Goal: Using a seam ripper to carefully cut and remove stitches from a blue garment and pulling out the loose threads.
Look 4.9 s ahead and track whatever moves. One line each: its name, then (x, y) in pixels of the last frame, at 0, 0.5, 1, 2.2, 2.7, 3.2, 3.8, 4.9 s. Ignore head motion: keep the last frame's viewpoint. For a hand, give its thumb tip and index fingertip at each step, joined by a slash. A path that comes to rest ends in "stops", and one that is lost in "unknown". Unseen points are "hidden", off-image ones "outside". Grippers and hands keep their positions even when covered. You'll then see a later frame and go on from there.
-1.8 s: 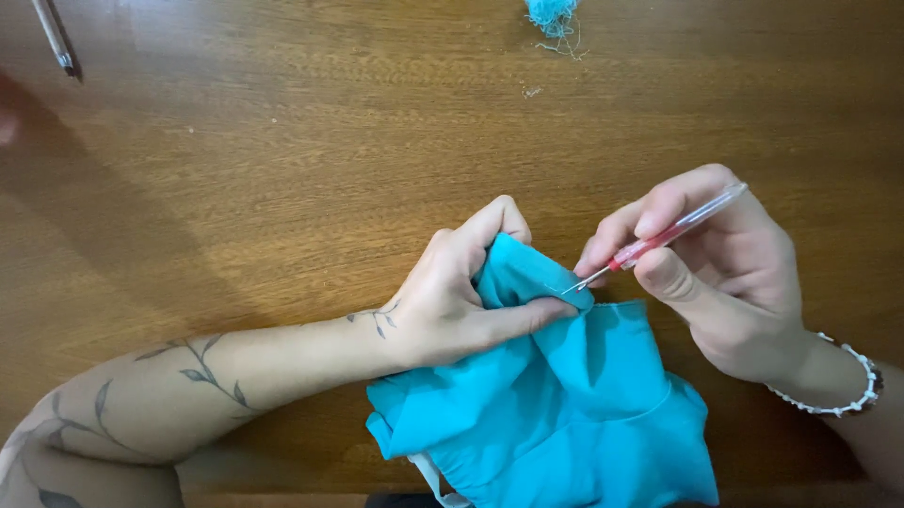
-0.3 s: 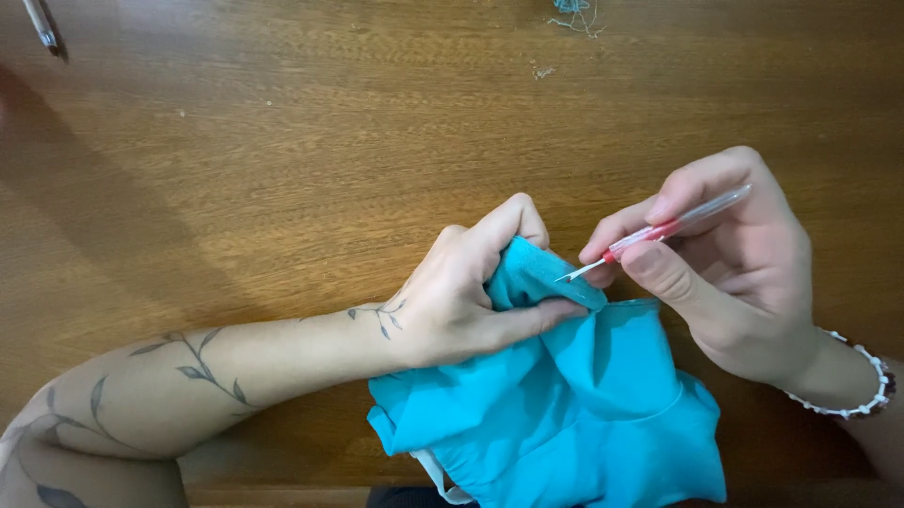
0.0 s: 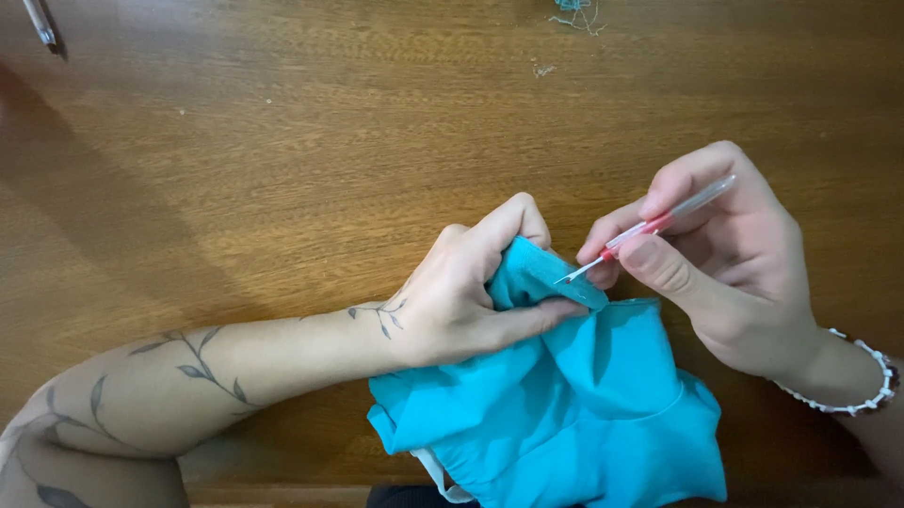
red and clear seam ripper: (648, 229) (679, 215) (663, 243) (642, 225) (630, 241) (623, 243) (614, 236) (658, 259)
left hand: (580, 311)/(531, 267) (579, 312)/(538, 268) (575, 315)/(533, 264) (577, 320)/(540, 267) (579, 323)/(543, 284) stops
right hand: (630, 249)/(648, 217) (662, 236)/(690, 200) (618, 267)/(674, 224) (611, 254)/(640, 212) (612, 268)/(622, 232) (614, 269)/(624, 241) (608, 258)/(613, 224) (623, 286)/(663, 241)

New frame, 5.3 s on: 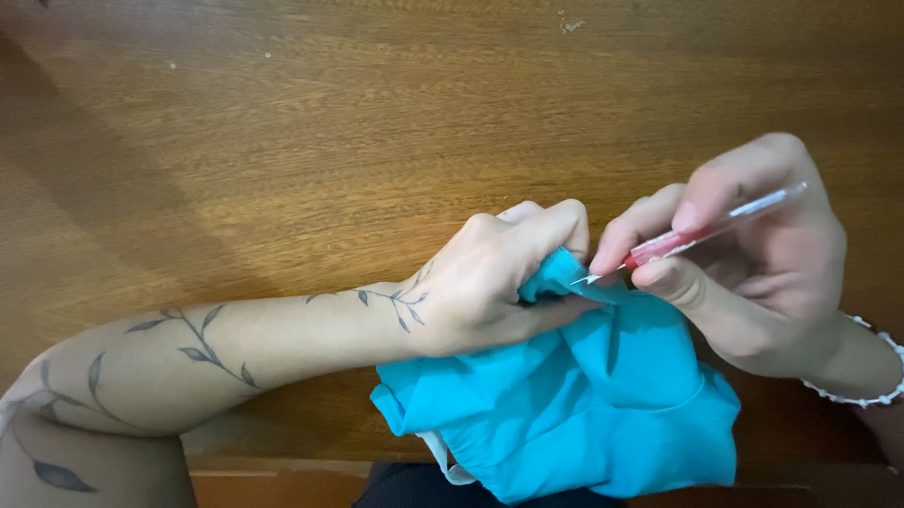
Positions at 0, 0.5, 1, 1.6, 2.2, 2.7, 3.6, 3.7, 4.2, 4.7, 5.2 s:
red and clear seam ripper: (686, 236) (671, 226) (694, 228) (680, 234) (690, 227) (717, 251) (706, 261) (704, 260) (701, 256) (692, 251) (685, 231)
right hand: (645, 266)/(693, 223) (645, 259)/(668, 216) (648, 259)/(702, 214) (642, 266)/(682, 216) (657, 261)/(692, 210) (677, 278)/(723, 225) (659, 285)/(678, 257) (654, 284)/(678, 256) (652, 282)/(683, 248) (642, 278)/(678, 233) (643, 265)/(671, 222)

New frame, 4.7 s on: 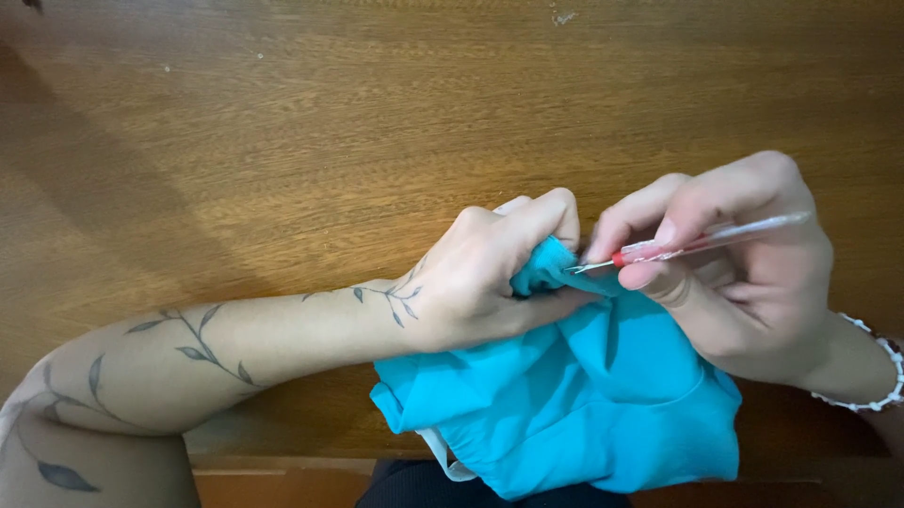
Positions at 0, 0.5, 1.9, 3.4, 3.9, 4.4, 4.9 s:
red and clear seam ripper: (686, 244) (679, 225) (696, 248) (670, 243) (702, 236) (704, 240) (695, 240)
right hand: (637, 273)/(673, 227) (637, 260)/(664, 216) (665, 281)/(687, 241) (642, 277)/(656, 243) (660, 267)/(697, 225) (656, 267)/(697, 224) (650, 270)/(690, 227)

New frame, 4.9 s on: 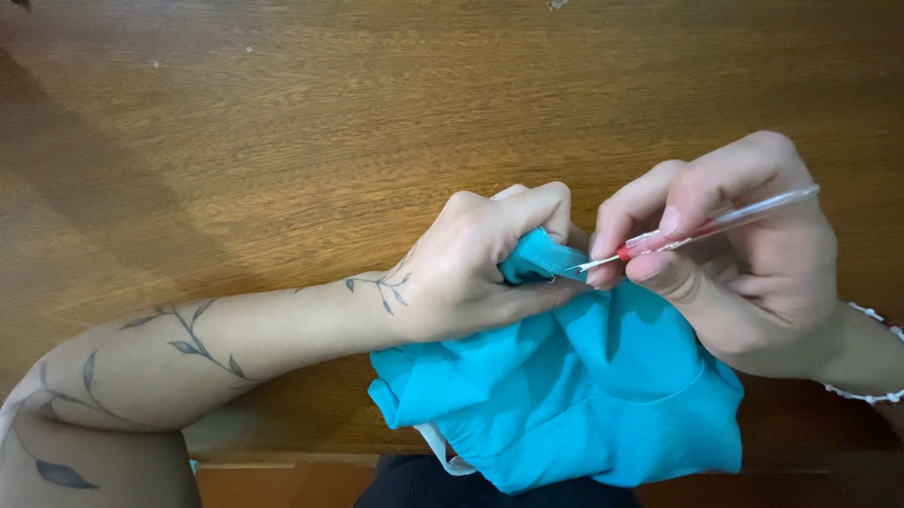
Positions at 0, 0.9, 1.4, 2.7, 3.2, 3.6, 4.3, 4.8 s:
blue garment: (562, 374) (563, 377) (562, 377) (559, 379) (560, 391) (558, 397) (565, 375) (563, 363)
red and clear seam ripper: (689, 231) (666, 230) (668, 230) (656, 238) (659, 247) (653, 250) (731, 188) (697, 222)
left hand: (588, 288)/(542, 259) (580, 293)/(542, 258) (579, 289)/(547, 264) (576, 298)/(532, 274) (591, 322)/(517, 296) (590, 335)/(539, 314) (602, 308)/(522, 254) (593, 273)/(509, 236)
right hand: (644, 263)/(684, 218) (625, 264)/(651, 223) (636, 263)/(656, 229) (638, 273)/(640, 245) (645, 282)/(649, 262) (641, 285)/(643, 268) (690, 216)/(689, 193) (661, 226)/(632, 236)

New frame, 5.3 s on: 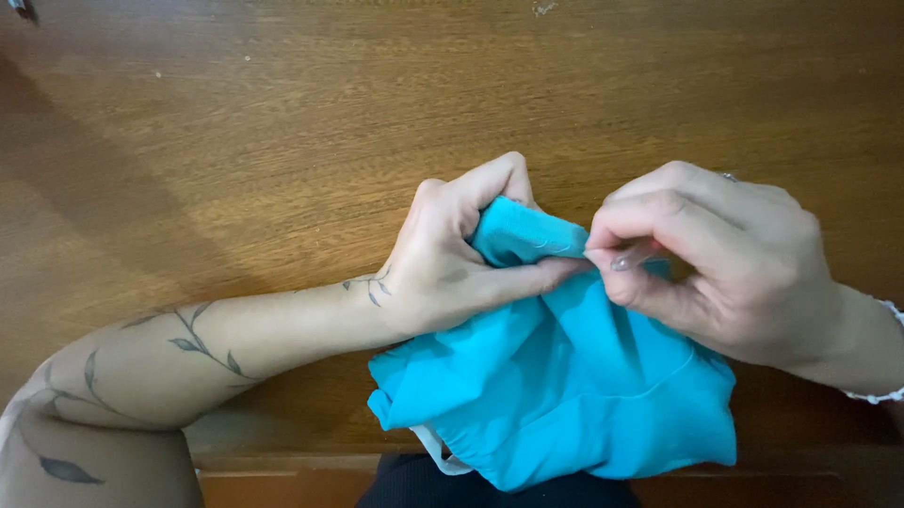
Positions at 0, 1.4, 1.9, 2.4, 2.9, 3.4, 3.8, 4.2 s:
red and clear seam ripper: (638, 253) (665, 240) (683, 224) (687, 197) (699, 212) (696, 217) (682, 211) (671, 202)
left hand: (577, 265)/(504, 241) (581, 271)/(507, 235) (581, 271)/(508, 236) (582, 290)/(517, 241) (585, 288)/(521, 237) stops
right hand: (599, 270)/(604, 258) (649, 261)/(642, 252) (686, 233)/(701, 202) (650, 237)/(706, 169) (657, 253)/(722, 180) (651, 255)/(715, 183) (639, 248)/(698, 185) (633, 238)/(676, 180)

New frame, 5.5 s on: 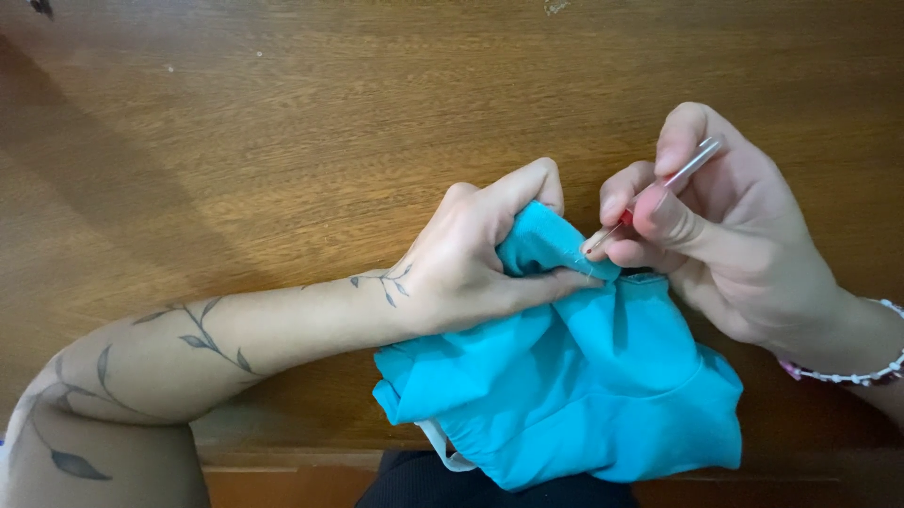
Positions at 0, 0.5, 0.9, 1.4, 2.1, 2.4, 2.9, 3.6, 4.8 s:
blue garment: (562, 360) (562, 363) (566, 369) (568, 363) (565, 377) (567, 378) (575, 375) (565, 380) (569, 379)
red and clear seam ripper: (654, 196) (666, 189) (716, 149) (660, 267) (680, 272) (694, 268) (828, 83) outside (773, 84)
loose thread strand: hidden hidden hidden hidden hidden hidden (656, 176) hidden (684, 151)
left hand: (599, 281)/(532, 236) (592, 290)/(533, 240) (597, 311)/(553, 257) (591, 270)/(531, 230) (588, 285)/(532, 245) (590, 284)/(542, 245) (594, 256)/(510, 210) (595, 263)/(536, 224) (591, 262)/(523, 225)
right hand: (648, 204)/(665, 182) (642, 219)/(687, 173) (699, 175)/(740, 99) (578, 264)/(584, 235) (638, 253)/(614, 282) (649, 248)/(625, 281) (690, 137)/(696, 138) outside (655, 64)/(690, 63)

